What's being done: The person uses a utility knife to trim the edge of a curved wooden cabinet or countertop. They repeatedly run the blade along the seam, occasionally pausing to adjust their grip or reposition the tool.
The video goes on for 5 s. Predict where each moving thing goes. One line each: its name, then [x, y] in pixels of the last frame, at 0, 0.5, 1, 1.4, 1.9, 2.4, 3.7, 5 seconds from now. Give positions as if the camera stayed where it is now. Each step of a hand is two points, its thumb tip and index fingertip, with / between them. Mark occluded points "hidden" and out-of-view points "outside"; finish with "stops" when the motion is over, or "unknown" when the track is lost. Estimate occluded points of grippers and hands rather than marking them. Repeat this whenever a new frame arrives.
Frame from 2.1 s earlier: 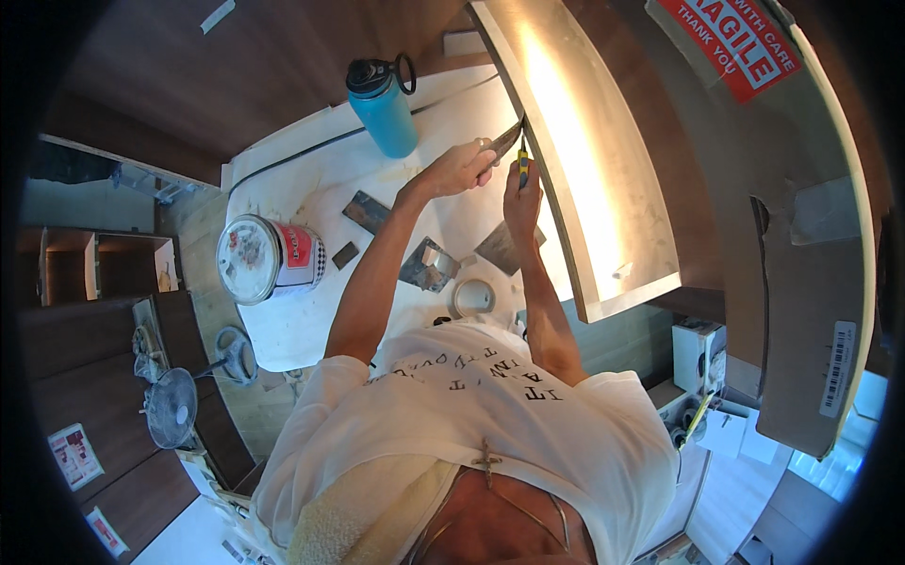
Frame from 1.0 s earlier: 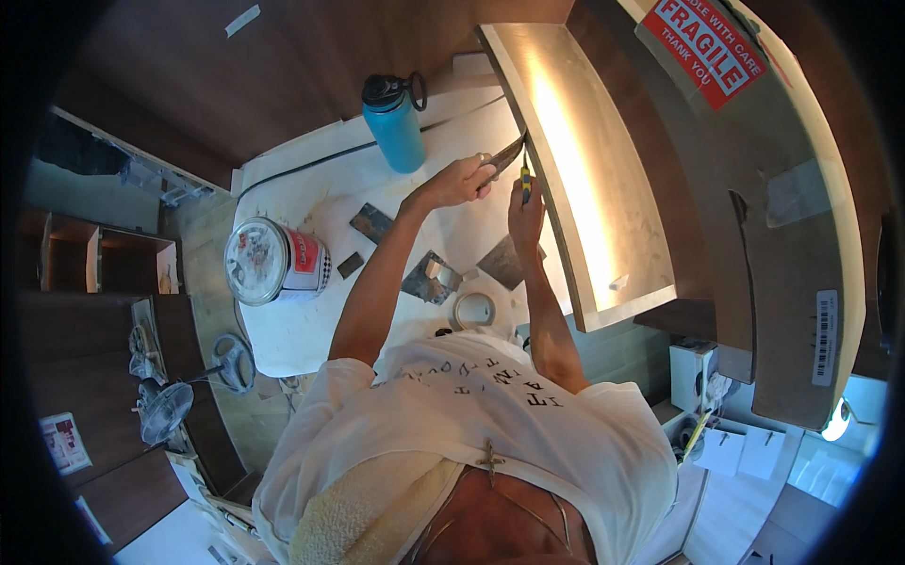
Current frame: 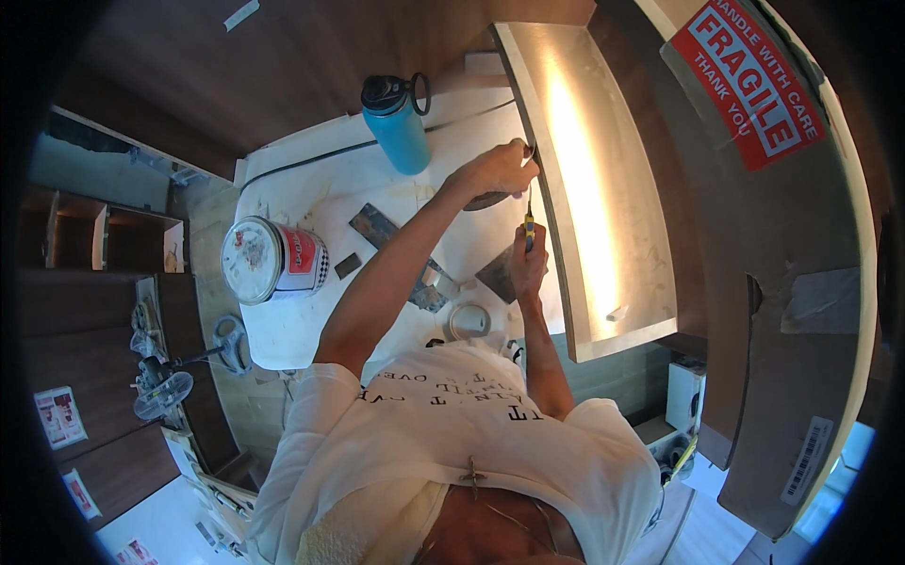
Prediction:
yellow and black utility knife: [529, 229] [530, 203] [531, 182] [529, 226] [535, 182] [534, 190] [531, 186] [530, 180]
dark wood veneer strip: [488, 199] [525, 149] [524, 151] [522, 149] stops
left hand: [533, 170]/[523, 166] [510, 170]/[514, 167] [518, 163]/[513, 167] [513, 156]/[504, 166] [516, 159]/[504, 172] [514, 157]/[502, 173] [514, 157]/[503, 168] [507, 161]/[502, 170]
right hand: [522, 230]/[526, 230] [519, 207]/[522, 206] [521, 186]/[526, 182] [521, 228]/[524, 226] [523, 185]/[527, 187] [526, 194]/[528, 197] [522, 187]/[526, 187] [520, 181]/[524, 183]

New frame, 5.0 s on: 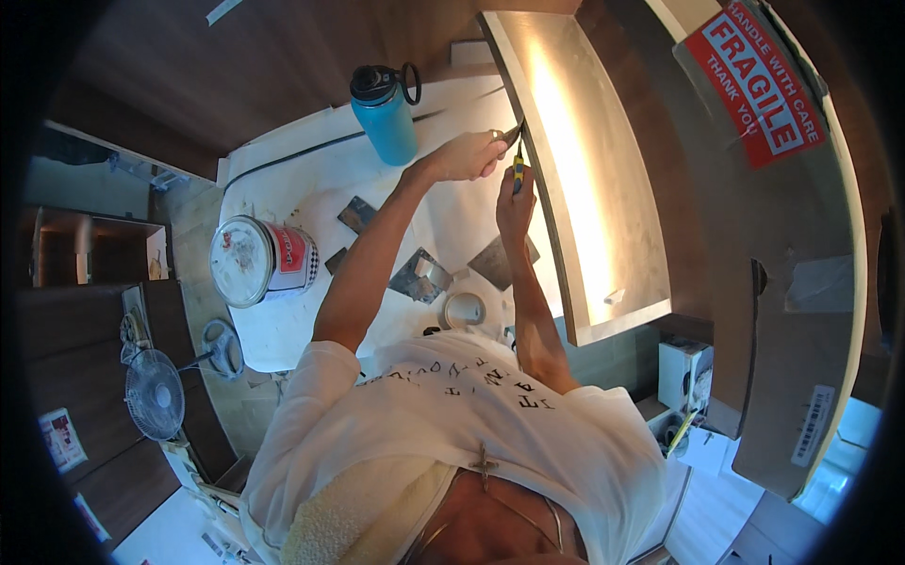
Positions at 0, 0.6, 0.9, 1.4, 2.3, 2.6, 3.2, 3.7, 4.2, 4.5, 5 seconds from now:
yellow and black utility knife: [519, 168] [545, 207] [522, 209] [431, 206] [281, 327] [288, 360] [303, 385] [302, 406] [296, 394] [303, 371] [300, 394]
dark wood veneer strip: [509, 137] [541, 153] [507, 147] [452, 203] stops
left hand: [498, 150]/[492, 159] [530, 175]/[539, 166] [513, 161]/[502, 148] [429, 270]/[418, 248] [327, 470]/[316, 465] outside outside [401, 458]/[386, 459] [364, 532]/[342, 537] outside [441, 532]/[422, 527]
right hand: [509, 170]/[513, 171] [516, 206]/[518, 193] [508, 222]/[510, 213] [414, 223]/[416, 209] [275, 340]/[269, 331] [297, 375]/[291, 371] [315, 395]/[311, 391] [314, 417]/[312, 413] [307, 406]/[306, 401] [311, 382]/[310, 377] [309, 406]/[311, 399]

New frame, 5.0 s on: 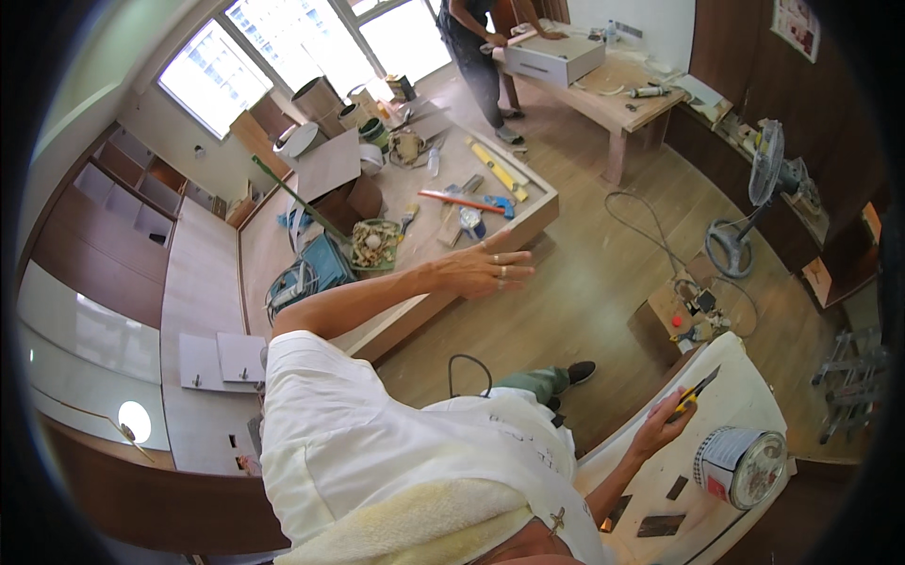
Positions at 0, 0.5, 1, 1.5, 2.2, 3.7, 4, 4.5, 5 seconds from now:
yellow and black utility knife: [690, 397] [697, 391] [671, 390] [692, 377] [673, 385] [668, 402] [673, 419] [678, 394] [654, 383]
left hand: [485, 272]/[508, 268] [402, 139]/[399, 134] [596, 398]/[604, 395] [588, 399]/[592, 396] [559, 406]/[558, 400] [573, 364]/[578, 360] [568, 443]/[571, 442] [562, 258]/[569, 250] [406, 34]/[405, 28]
right hand: [680, 393]/[678, 390] [686, 387]/[685, 384] [660, 390]/[660, 386] [679, 378]/[679, 374] [662, 382]/[664, 378] [662, 399]/[664, 397] [666, 416]/[667, 414] [669, 393]/[670, 390] [649, 378]/[653, 372]

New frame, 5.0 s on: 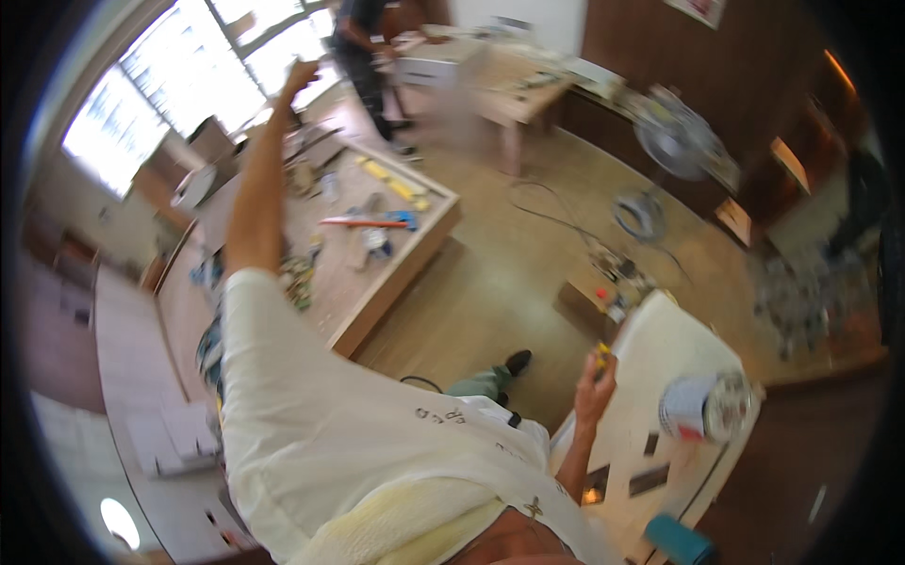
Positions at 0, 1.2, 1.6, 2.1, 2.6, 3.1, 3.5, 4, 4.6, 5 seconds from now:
yellow and black utility knife: [601, 357] [559, 299] [516, 200] [489, 194] [502, 202] [496, 198] [493, 189] [490, 189] [490, 194] [516, 208]
right hand: [594, 354]/[598, 348] [550, 301]/[562, 299] [509, 207]/[521, 202] [484, 201]/[495, 196] [495, 205]/[506, 203] [489, 203]/[501, 201] [484, 195]/[495, 191] [482, 194]/[492, 191] [485, 196]/[494, 196] [506, 210]/[516, 211]

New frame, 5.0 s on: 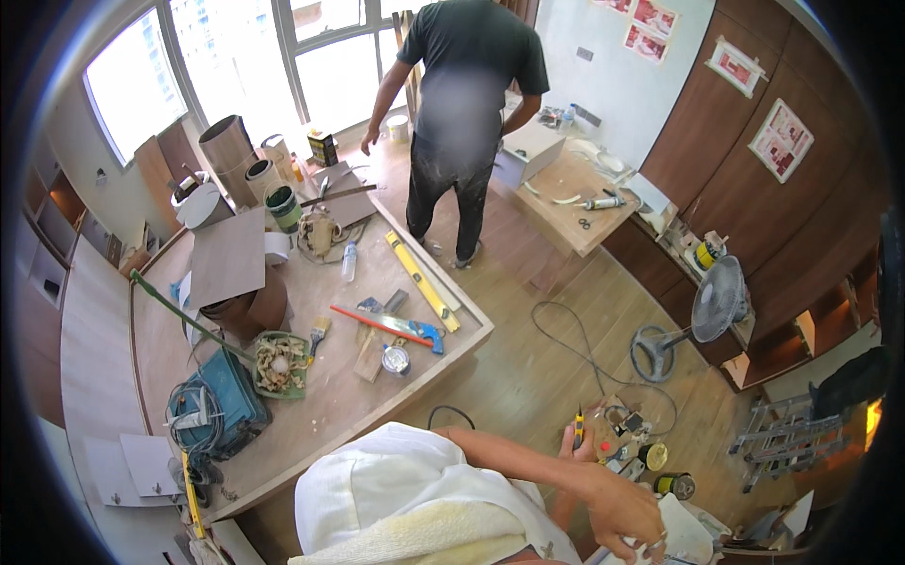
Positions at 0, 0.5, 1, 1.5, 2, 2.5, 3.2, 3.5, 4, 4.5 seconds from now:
yellow and black utility knife: [578, 425] [558, 421] [552, 434] [543, 436] [538, 435] [545, 439] [576, 489] [581, 547] outside outside
left hand: [629, 563]/outside [597, 559]/[613, 561] [583, 531]/[594, 533] [568, 525]/[580, 525] [566, 523]/[567, 518] [556, 524]/[557, 518] outside outside outside unknown
right hand: [568, 428]/[575, 425] [548, 423]/[556, 419] [545, 434]/[554, 430] [533, 438]/[541, 434] [528, 437]/[536, 432] [536, 441]/[543, 437] [566, 496]/[573, 494] [575, 550]/[578, 550] outside outside

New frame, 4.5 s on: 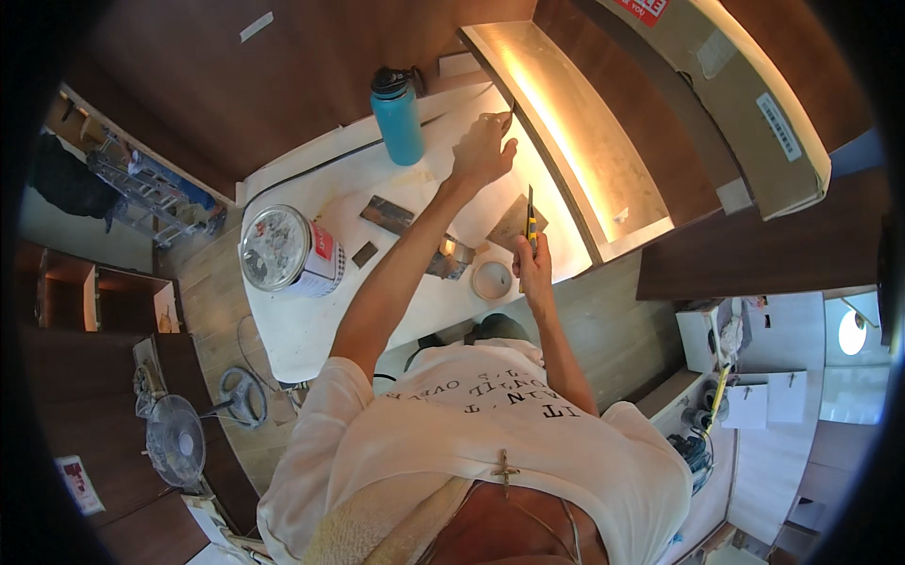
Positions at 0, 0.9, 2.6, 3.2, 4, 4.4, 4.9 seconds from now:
yellow and black utility knife: [532, 223] [513, 152] [509, 150] [518, 171] [506, 156] [510, 147] [509, 143]
left hand: [512, 142]/[504, 116] [495, 123]/[489, 130] stops
right hand: [520, 238]/[518, 238] [509, 163]/[509, 164] [506, 159]/[509, 157] [513, 178]/[517, 175] [502, 162]/[505, 160] [503, 153]/[507, 150] [500, 153]/[500, 153]

